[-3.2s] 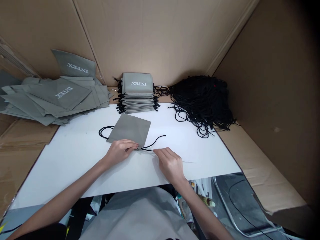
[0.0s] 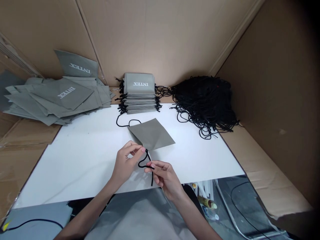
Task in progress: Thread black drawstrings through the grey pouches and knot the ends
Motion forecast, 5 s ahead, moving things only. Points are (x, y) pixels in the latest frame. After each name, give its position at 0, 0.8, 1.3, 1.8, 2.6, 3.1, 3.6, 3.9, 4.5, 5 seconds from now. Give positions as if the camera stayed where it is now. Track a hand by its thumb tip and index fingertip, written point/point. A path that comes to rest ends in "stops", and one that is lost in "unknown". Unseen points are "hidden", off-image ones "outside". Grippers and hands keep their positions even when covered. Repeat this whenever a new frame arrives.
grey INTEX pouch: (151, 135) (157, 140) (151, 141) (151, 145) (149, 147) (154, 159) (158, 164) (157, 164) (161, 165) (163, 163)
black drawstring: (142, 163) (145, 173) (143, 172) (151, 171) (152, 178) (150, 190) (139, 130) (138, 132) (142, 133) (146, 135)
black drawstring: (120, 122) (123, 125) (121, 126) (124, 128) (119, 132) (129, 139) (132, 143) (130, 144) (135, 138) (138, 138)
thin metal threading needle: (150, 161) (150, 168) (149, 171) (153, 189) (155, 196) (151, 192) (150, 195) (150, 197) (150, 199) (153, 197)
left hand: (144, 148)/(145, 153) (144, 155)/(141, 161) (144, 157)/(140, 166) (147, 164)/(145, 174) (146, 165)/(143, 175) (149, 181)/(143, 194) (145, 164)/(136, 179) (144, 166)/(136, 184) (143, 165)/(138, 183) (147, 167)/(143, 185)
right hand: (150, 163)/(146, 165) (151, 168)/(147, 168) (149, 174)/(148, 174) (150, 172)/(146, 175) (153, 187)/(154, 208) (151, 192)/(156, 208) (150, 195)/(157, 214) (151, 197)/(157, 218) (150, 198)/(152, 218) (155, 197)/(154, 214)

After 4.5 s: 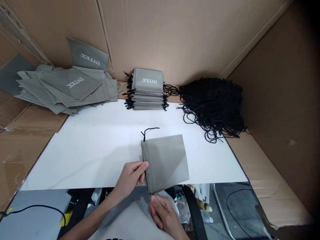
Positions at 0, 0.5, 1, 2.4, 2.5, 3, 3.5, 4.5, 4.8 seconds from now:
grey INTEX pouch: (166, 163) (168, 161) (170, 162) (171, 163) (172, 163) (168, 149) (160, 141) (155, 151) (154, 153)
black drawstring: (149, 129) (152, 132) (152, 133) (151, 136) (150, 137) (142, 140) (148, 141) (139, 156) (136, 158)
black drawstring: (142, 134) (146, 134) hidden hidden hidden hidden hidden (196, 147) (191, 148)
thin metal threading needle: (152, 195) (155, 193) (154, 194) (154, 193) (154, 193) (174, 186) (159, 141) hidden hidden
left hand: (148, 161)/(142, 179) (152, 163)/(147, 181) (150, 147)/(150, 155) (153, 142)/(152, 147) (153, 143)/(151, 148) (147, 145)/(145, 150) (145, 147)/(146, 147) (143, 145)/(146, 148) (141, 145)/(140, 150)
right hand: (152, 194)/(153, 213) (157, 193)/(154, 209) (155, 197)/(153, 215) (154, 193)/(152, 211) (155, 193)/(153, 210) (177, 180)/(176, 189) (166, 145)/(156, 139) (159, 148)/(155, 148) (158, 148)/(155, 144)

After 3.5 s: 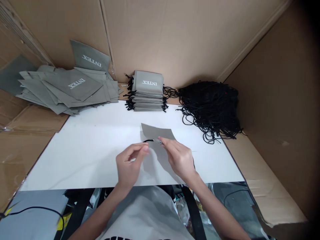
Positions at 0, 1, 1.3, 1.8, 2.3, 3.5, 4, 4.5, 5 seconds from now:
grey INTEX pouch: (160, 141) (156, 151) (155, 153) (153, 147) (148, 161) (140, 177) (156, 184) (156, 172) (153, 146)
black drawstring: (149, 141) (141, 155) (138, 157) (125, 152) (118, 154) (118, 140) (123, 148) (130, 145) (135, 143)
black drawstring: hidden (195, 146) (191, 147) (184, 149) hidden (187, 167) (182, 155) (177, 144) (172, 133)
left hand: (147, 147)/(147, 147) (144, 145)/(148, 148) (142, 144)/(142, 150) (130, 136)/(130, 142) (127, 132)/(128, 137) (127, 131)/(126, 137) (128, 136)/(128, 141) (129, 136)/(130, 141) (131, 141)/(129, 142)
right hand: (167, 145)/(157, 139) (160, 148)/(156, 148) (159, 148)/(156, 143) (172, 153)/(172, 150) (174, 166)/(179, 163) (200, 182)/(183, 178) (205, 173)/(206, 175) (193, 167)/(196, 168) (163, 147)/(164, 134)

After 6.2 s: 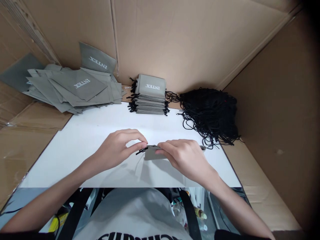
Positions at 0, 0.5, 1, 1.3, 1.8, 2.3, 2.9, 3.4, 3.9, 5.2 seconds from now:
grey INTEX pouch: (159, 153) (161, 154) (166, 158) (165, 158) (169, 163) (172, 164) (174, 172) (178, 169) (176, 169) (168, 165)
black drawstring: (142, 151) (144, 150) (148, 139) (145, 145) (149, 149) (136, 140) (156, 147) (150, 137) (155, 148) (152, 148)
left hand: (147, 143)/(147, 146) (149, 143)/(150, 146) (145, 133)/(147, 139) (152, 143)/(149, 148) (152, 137)/(139, 148) (114, 109)/(123, 120) (149, 145)/(155, 150) (134, 135)/(133, 138) (150, 160)/(151, 166) (146, 145)/(147, 149)
right hand: (157, 149)/(163, 152) (160, 149)/(167, 154) (163, 147)/(172, 153) (163, 150)/(172, 156) (166, 153)/(171, 157) (166, 151)/(172, 157) (166, 149)/(176, 160) (175, 145)/(191, 155) (174, 145)/(189, 155) (170, 151)/(174, 159)

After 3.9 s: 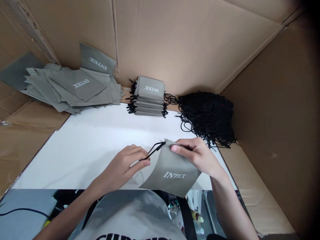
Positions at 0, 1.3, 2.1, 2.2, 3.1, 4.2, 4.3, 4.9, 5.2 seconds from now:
grey INTEX pouch: (173, 171) (165, 167) (162, 167) (162, 167) (164, 175) (146, 156) (146, 158) (149, 168) (150, 169)
black drawstring: (153, 149) (150, 150) (147, 151) (147, 150) (150, 159) (120, 141) (118, 144) (124, 151) (127, 151)
black drawstring: hidden (183, 158) (177, 159) (177, 160) (182, 165) (177, 157) (176, 156) (180, 166) (181, 171)
left hand: (147, 162)/(149, 168) (144, 147)/(145, 151) (145, 152)/(147, 154) (146, 150)/(146, 151) (138, 127)/(137, 117) (129, 132)/(126, 136) (128, 132)/(125, 136) (136, 140)/(134, 143) (135, 144)/(133, 147)
right hand: (171, 147)/(186, 157) (167, 153)/(171, 161) (163, 155)/(164, 160) (163, 156)/(165, 161) (165, 162)/(171, 172) (183, 149)/(181, 155) (185, 150)/(182, 155) (180, 157)/(183, 165) (183, 162)/(188, 171)

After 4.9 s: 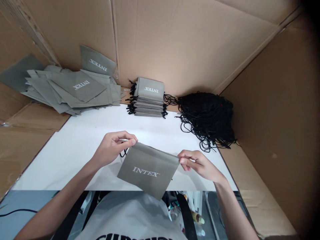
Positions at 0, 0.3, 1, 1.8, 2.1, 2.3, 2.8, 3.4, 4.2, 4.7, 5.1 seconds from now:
grey INTEX pouch: (149, 169) (150, 170) (154, 171) (157, 162) (154, 160) (153, 160) (152, 165) (146, 166) (152, 170) (150, 169) (148, 170)
black drawstring: (123, 152) (126, 152) (128, 156) (125, 146) (123, 146) (123, 149) (122, 156) (120, 148) (130, 145) (127, 146) (120, 150)
black drawstring: (179, 167) (180, 172) hidden hidden hidden hidden hidden (176, 168) (182, 160) (180, 160) (178, 158)
thin metal threading needle: hidden hidden hidden hidden hidden hidden hidden (183, 163) (187, 158) (186, 157) (183, 156)
left hand: (135, 141)/(134, 144) (134, 144)/(133, 148) (137, 148)/(137, 153) (134, 151)/(136, 146) (135, 147)/(134, 147) (135, 148)/(133, 149) (133, 147)/(136, 147) (129, 141)/(128, 144) (126, 139)/(126, 142) (131, 135)/(129, 141) (133, 139)/(131, 143)
right hand: (179, 158)/(182, 166) (183, 163)/(188, 172) (186, 160)/(190, 170) (192, 164)/(184, 166) (189, 163)/(181, 167) (186, 163)/(180, 166) (188, 162)/(184, 167) (189, 166)/(190, 175) (190, 157)/(195, 165) (191, 156)/(196, 165) (187, 155)/(191, 163)

